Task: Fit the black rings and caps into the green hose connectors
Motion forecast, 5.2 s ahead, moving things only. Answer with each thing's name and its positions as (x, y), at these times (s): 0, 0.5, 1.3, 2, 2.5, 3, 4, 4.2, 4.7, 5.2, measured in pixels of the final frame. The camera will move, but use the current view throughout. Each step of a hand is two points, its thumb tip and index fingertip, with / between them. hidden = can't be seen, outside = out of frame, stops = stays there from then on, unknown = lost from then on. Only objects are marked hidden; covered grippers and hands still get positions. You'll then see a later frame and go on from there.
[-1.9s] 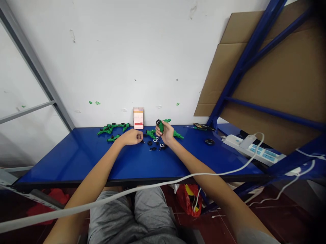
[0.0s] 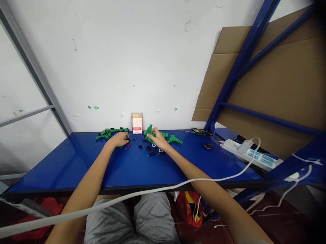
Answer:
left hand: (127, 141)/(129, 139) (126, 142)/(127, 139) (134, 136)/(135, 136) (142, 132)/(141, 131) (141, 131)/(141, 130) (143, 131)/(142, 131) (144, 136)/(147, 129) (141, 133)/(145, 129) stops

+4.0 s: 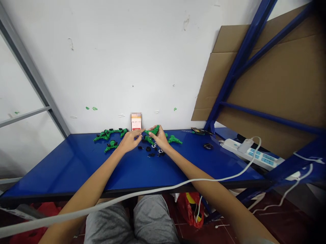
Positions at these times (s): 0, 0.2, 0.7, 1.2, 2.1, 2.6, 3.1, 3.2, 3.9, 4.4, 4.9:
green Y-shaped hose connector: (154, 131) (153, 132) (153, 132) (152, 133) (156, 128) (163, 124) (160, 125) (160, 125) (148, 136) stops
left hand: (143, 137)/(146, 130) (140, 134)/(144, 130) (142, 135)/(144, 130) (142, 135)/(143, 132) (142, 133)/(143, 128) (156, 148)/(159, 146) (161, 149)/(161, 148) (161, 149)/(161, 147) (141, 129)/(139, 127) (143, 130)/(144, 130) (144, 132)/(143, 131)
right hand: (148, 132)/(153, 129) (148, 132)/(152, 130) (147, 133)/(151, 130) (147, 134)/(151, 131) (151, 128)/(155, 125) (160, 122)/(160, 118) (157, 124)/(157, 120) (157, 124)/(157, 120) (144, 137)/(144, 132) (144, 138)/(143, 133) (144, 139)/(144, 134)

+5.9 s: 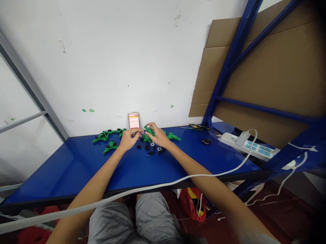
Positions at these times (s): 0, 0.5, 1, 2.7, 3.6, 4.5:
left hand: (139, 133)/(144, 132) (141, 135)/(145, 129) (143, 135)/(147, 129) (142, 133)/(144, 134) (141, 132)/(142, 125) (148, 136)/(147, 130)
right hand: (146, 133)/(146, 126) (145, 134)/(145, 128) (145, 133)/(147, 128) (147, 129)/(147, 123) (147, 130)/(151, 132) (148, 128)/(151, 135)

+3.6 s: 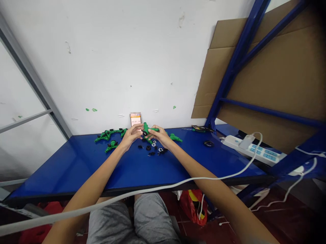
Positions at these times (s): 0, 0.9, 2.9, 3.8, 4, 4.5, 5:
green Y-shaped hose connector: (148, 130) (150, 134) (142, 131) (137, 150) (137, 150) (135, 150) (135, 150)
small black valve knob: hidden hidden hidden (136, 139) (138, 139) (143, 139) (148, 137)
left hand: (142, 132)/(143, 125) (149, 136)/(148, 131) (138, 128)/(136, 130) (134, 149)/(133, 151) (134, 150)/(133, 151) (132, 143)/(132, 146) (143, 144)/(145, 146)

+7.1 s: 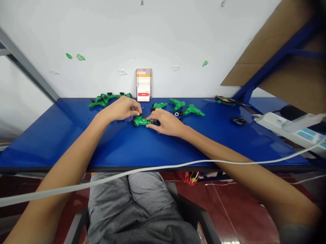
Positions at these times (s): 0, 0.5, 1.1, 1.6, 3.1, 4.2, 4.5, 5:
green Y-shaped hose connector: (142, 121) (158, 106) (170, 104) (166, 105) (166, 110) (164, 105) (162, 105) (158, 101)
small black valve knob: (140, 113) (151, 110) (163, 110) (162, 111) hidden (154, 110) (153, 108) (151, 101)
left hand: (139, 115)/(141, 115) (151, 112)/(151, 111) (161, 113)/(161, 111) (158, 112)/(162, 116) (155, 117)/(159, 117) (156, 105)/(154, 109) (155, 103)/(152, 106) (151, 101)/(149, 101)
right hand: (147, 126)/(145, 123) (162, 97)/(155, 106) (172, 89)/(165, 101) (171, 90)/(163, 101) (164, 96)/(165, 107) (161, 99)/(163, 103) (157, 105)/(162, 105) (158, 107)/(154, 100)

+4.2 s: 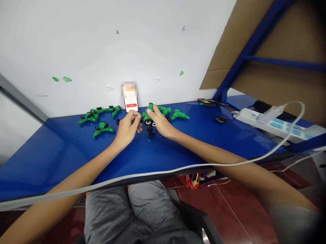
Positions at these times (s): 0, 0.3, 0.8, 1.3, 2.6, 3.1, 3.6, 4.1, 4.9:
green Y-shaped hose connector: (149, 115) (146, 115) (142, 112) (141, 111) (142, 113) (143, 117) (144, 117) (146, 116) (154, 111)
small black valve knob: (141, 120) (139, 118) (137, 112) (135, 110) (135, 111) (136, 114) (137, 116) (139, 120) (147, 111)
left hand: (142, 115)/(141, 119) (140, 113)/(139, 117) (137, 112)/(135, 112) (137, 108)/(133, 110) (137, 113)/(134, 114) (134, 116)/(136, 115) (136, 120)/(138, 118) (140, 124)/(140, 118) (143, 129)/(145, 128)
right hand: (145, 110)/(148, 112) (142, 115)/(147, 115) (143, 117)/(139, 111) (145, 117)/(138, 114) (142, 121)/(139, 115) (141, 121)/(140, 117) (144, 114)/(142, 113) (148, 111)/(142, 113) (149, 106)/(153, 107)

